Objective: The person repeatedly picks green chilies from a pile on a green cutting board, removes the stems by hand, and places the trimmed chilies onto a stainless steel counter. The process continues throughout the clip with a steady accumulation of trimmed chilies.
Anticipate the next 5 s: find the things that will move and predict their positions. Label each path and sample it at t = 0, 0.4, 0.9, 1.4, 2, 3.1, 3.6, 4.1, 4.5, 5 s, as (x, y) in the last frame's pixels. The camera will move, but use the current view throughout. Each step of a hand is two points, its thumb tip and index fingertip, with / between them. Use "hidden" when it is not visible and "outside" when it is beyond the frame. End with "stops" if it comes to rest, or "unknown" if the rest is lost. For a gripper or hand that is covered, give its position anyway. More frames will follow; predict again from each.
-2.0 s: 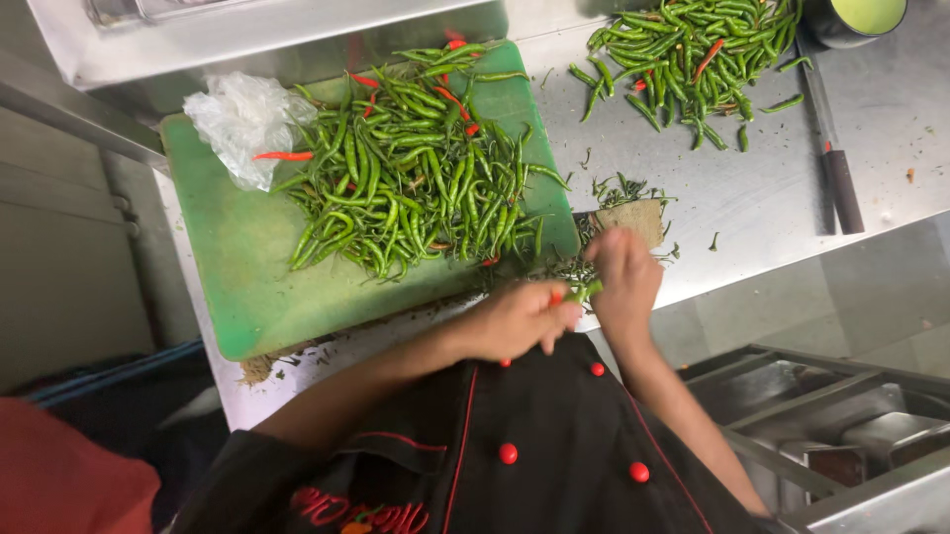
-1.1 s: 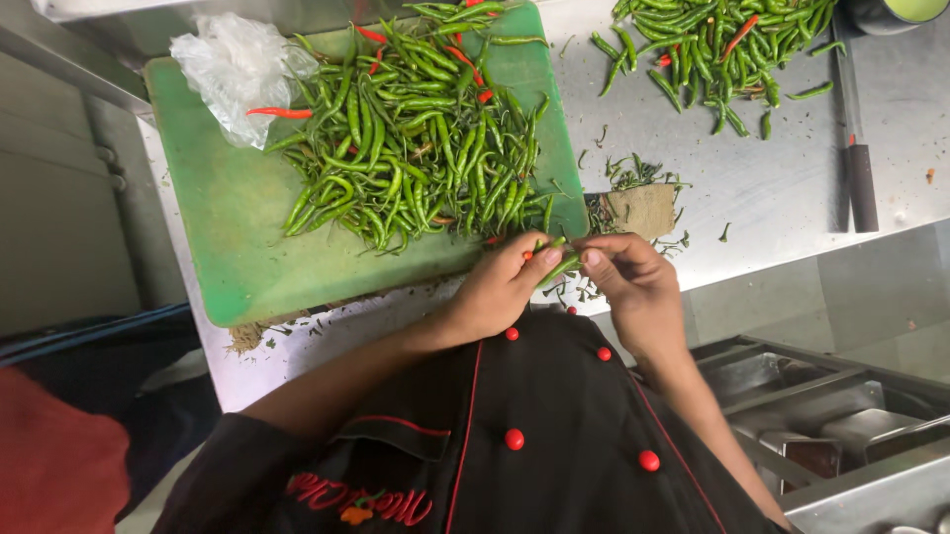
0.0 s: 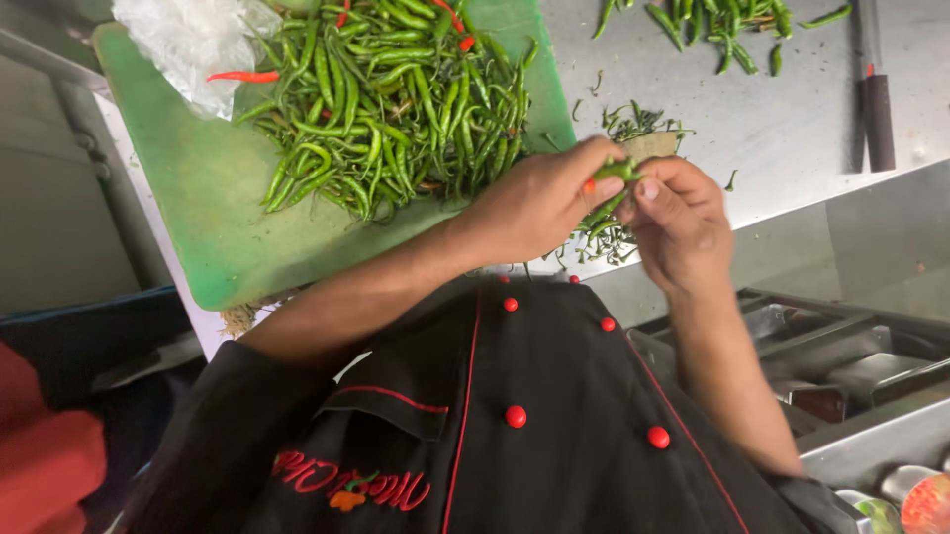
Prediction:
bunch of green chilies with one red chili: (610, 175) (434, 196) (481, 241) (503, 240) (549, 246) (506, 207) (468, 271) (483, 263) (497, 257) (517, 248)
left hand: (608, 189)/(610, 165) (464, 201)/(463, 185) (488, 246)/(479, 227) (522, 256)/(528, 243) (515, 244)/(541, 225) (528, 226)/(529, 198) (473, 282)/(481, 252) (416, 226)/(411, 213) (481, 270)/(478, 257) (551, 248)/(545, 238)
right hand: (640, 189)/(634, 190) (578, 225)/(586, 215) (499, 280)/(502, 265) (550, 240)/(548, 222) (576, 239)/(569, 229) (559, 198)/(555, 203) (558, 256)/(564, 284) (493, 186)/(505, 198) (532, 246)/(534, 256) (561, 269)/(555, 289)

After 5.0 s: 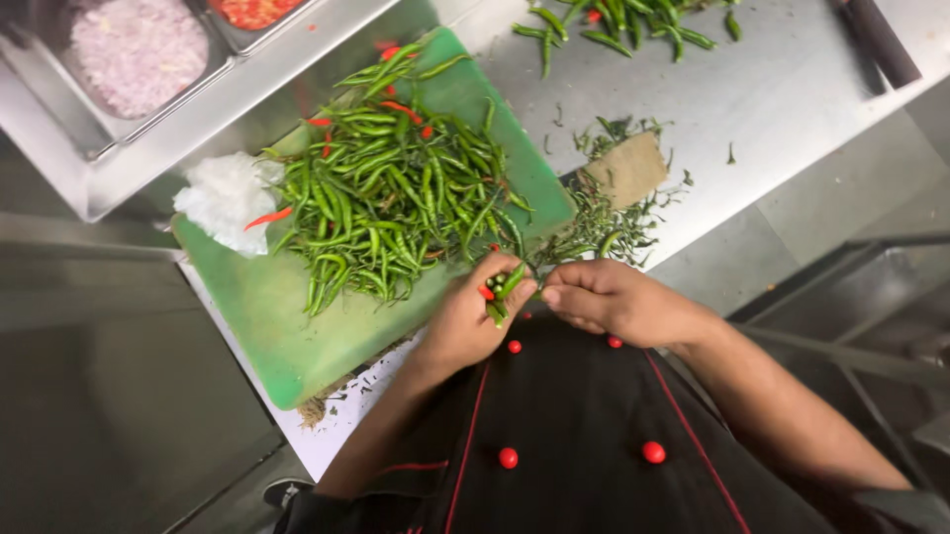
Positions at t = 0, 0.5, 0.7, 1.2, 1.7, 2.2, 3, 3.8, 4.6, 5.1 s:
bunch of green chilies with one red chili: (500, 292) (524, 286) (508, 222) (513, 275) (475, 250) (480, 258) (540, 35) hidden hidden hidden
left hand: (531, 284)/(524, 275) (554, 281)/(550, 284) (544, 244)/(533, 237) (549, 265)/(541, 253) (502, 250)/(508, 253) (506, 259)/(512, 249) (588, 35)/(558, 36) unknown
right hand: (546, 301)/(550, 319) (520, 212)/(541, 214) (520, 209)/(531, 208) (565, 292)/(565, 293) (583, 227)/(590, 227) (519, 280)/(517, 269) (606, 245)/(615, 241) (486, 79)/(473, 51) (495, 209)/(500, 193) (567, 231)/(570, 223)

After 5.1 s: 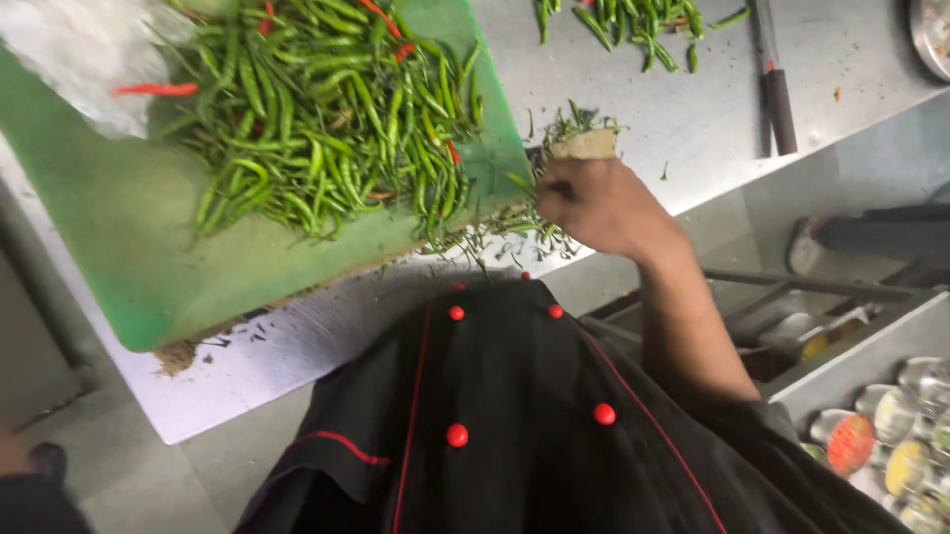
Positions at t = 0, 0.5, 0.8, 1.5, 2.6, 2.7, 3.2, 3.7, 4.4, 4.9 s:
bunch of green chilies: hidden (488, 228) (493, 274) (462, 241) (459, 274) (461, 264) (470, 217) (416, 233) (450, 243) (461, 229)
left hand: (90, 270)/(71, 253) (510, 232)/(491, 237) (491, 292)/(472, 292) (459, 253)/(447, 236) (449, 276)/(454, 244) (457, 267)/(469, 232) (481, 241)/(486, 232) (448, 248)/(440, 233) (461, 246)/(467, 202) (479, 232)/(479, 239)
right hand: (554, 202)/(555, 195) (514, 256)/(514, 240) (498, 260)/(497, 253) (494, 205)/(489, 203) (488, 173)/(502, 179) (505, 212)/(511, 209) (510, 247)/(502, 248) (485, 178)/(486, 164) (524, 221)/(517, 225) (499, 246)/(500, 244)

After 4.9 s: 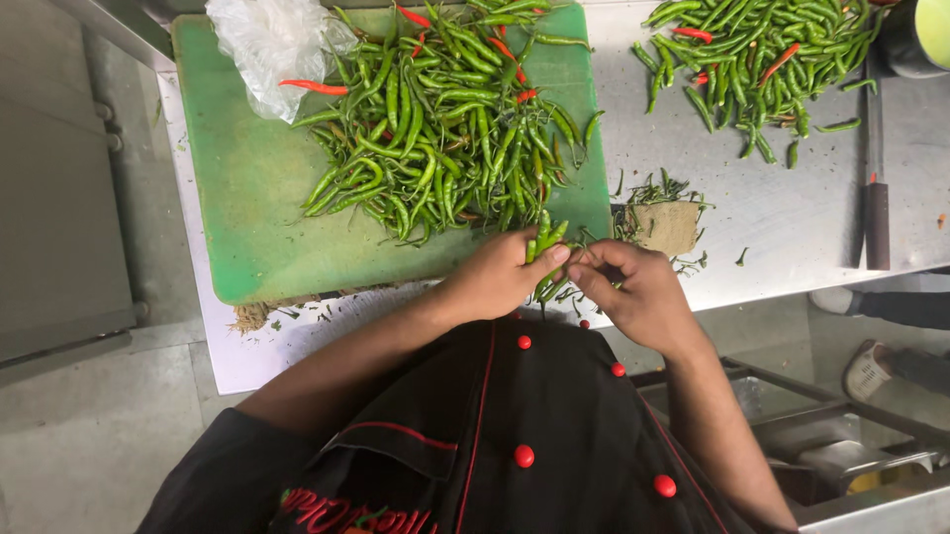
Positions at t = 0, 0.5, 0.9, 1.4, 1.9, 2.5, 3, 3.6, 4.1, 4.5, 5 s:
bunch of green chilies: (546, 245) (549, 252) (539, 258) (540, 227) (548, 261) (489, 249) (600, 248) (425, 321) (493, 262) (271, 281) (518, 253)
small red chili: hidden hidden hidden hidden hidden (544, 242) (544, 242) (544, 242) (544, 242) (547, 255) (550, 268)
left hand: (565, 251)/(558, 258) (565, 260)/(553, 267) (565, 266)/(563, 283) (561, 218)/(578, 230) (566, 272)/(556, 294) (524, 259)/(505, 271) (589, 246)/(630, 219) (427, 327)/(436, 300) (506, 264)/(506, 251) (260, 330)/(293, 344) (528, 258)/(526, 230)
right hand: (579, 269)/(579, 267) (581, 253)/(578, 251) (581, 242)/(581, 231) (563, 276)/(581, 229) (585, 278)/(579, 270) (609, 221)/(613, 206) (632, 254)/(624, 253) (574, 269)/(559, 256) (549, 286)/(547, 275) (536, 262)/(536, 242) (569, 267)/(559, 259)

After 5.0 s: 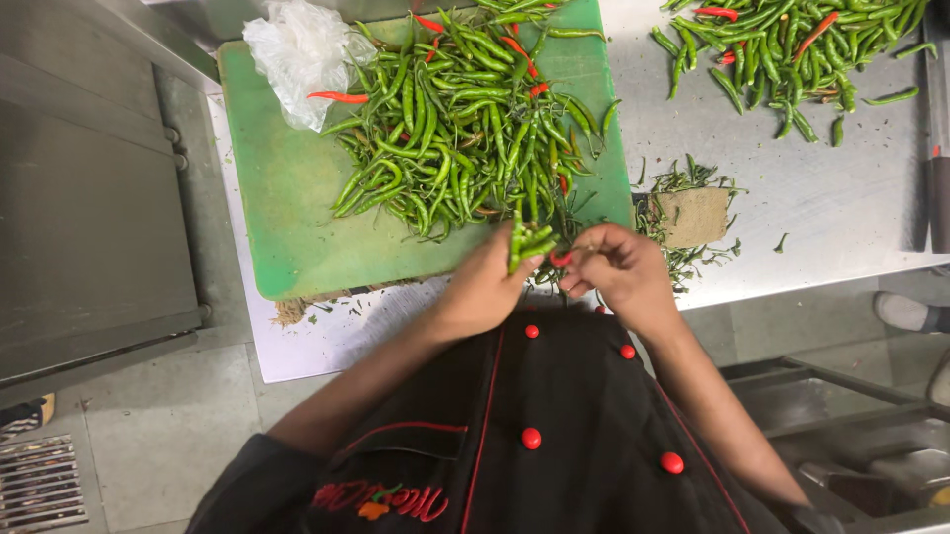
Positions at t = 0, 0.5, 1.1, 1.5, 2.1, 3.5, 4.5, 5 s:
bunch of green chilies: hidden hidden hidden hidden hidden hidden (500, 196) (509, 225)
left hand: (539, 250)/(536, 222) (553, 266)/(549, 259) (768, 72)/outside outside (99, 159)/(130, 147) (449, 176)/(456, 163) (524, 199)/(529, 203) (534, 214)/(539, 232)
right hand: (581, 259)/(571, 251) (599, 249)/(595, 251) (609, 287)/(604, 265) (730, 253)/(730, 256) (722, 247)/(720, 252) (615, 160)/(618, 162) (604, 261)/(603, 238) (567, 188)/(579, 185)

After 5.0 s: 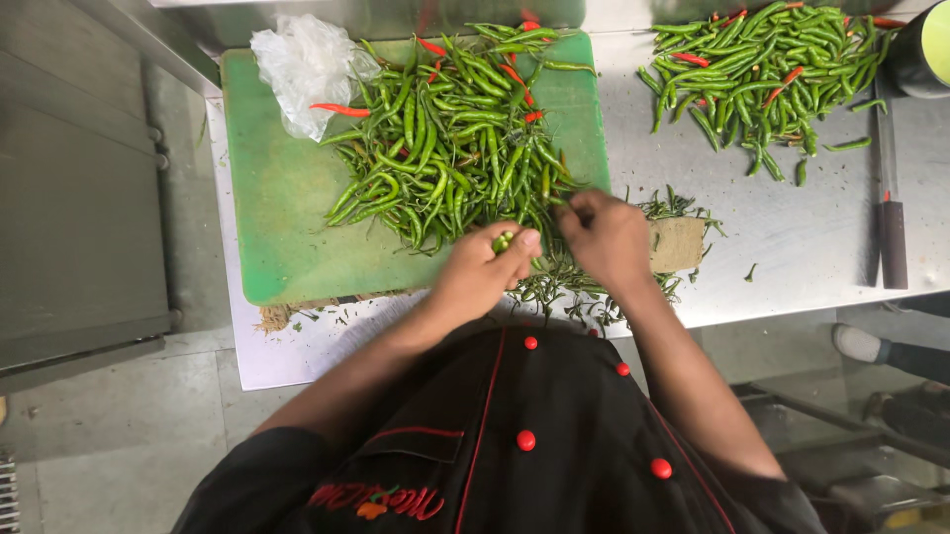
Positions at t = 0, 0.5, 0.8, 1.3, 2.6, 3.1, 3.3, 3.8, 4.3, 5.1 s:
bunch of green chilies: (506, 243) (551, 263) (557, 266) (494, 210) (496, 234) (526, 245) (666, 318) (719, 476) (448, 189) (524, 240)
left hand: (532, 233)/(535, 250) (576, 265)/(577, 259) (590, 276)/(591, 279) (517, 219)/(520, 211) (520, 228)/(527, 231) (565, 237)/(568, 241) (703, 319)/(707, 298) (793, 507)/(801, 465) (483, 178)/(494, 180) (545, 240)/(548, 244)
right hand: (562, 208)/(574, 205) (586, 272)/(590, 274) (611, 258)/(618, 256) (619, 256)/(613, 235) (927, 251)/(897, 284) (867, 270)/(860, 283) (703, 430)/(694, 397) (629, 485)/(628, 440) (633, 284)/(646, 284) (572, 255)/(582, 253)

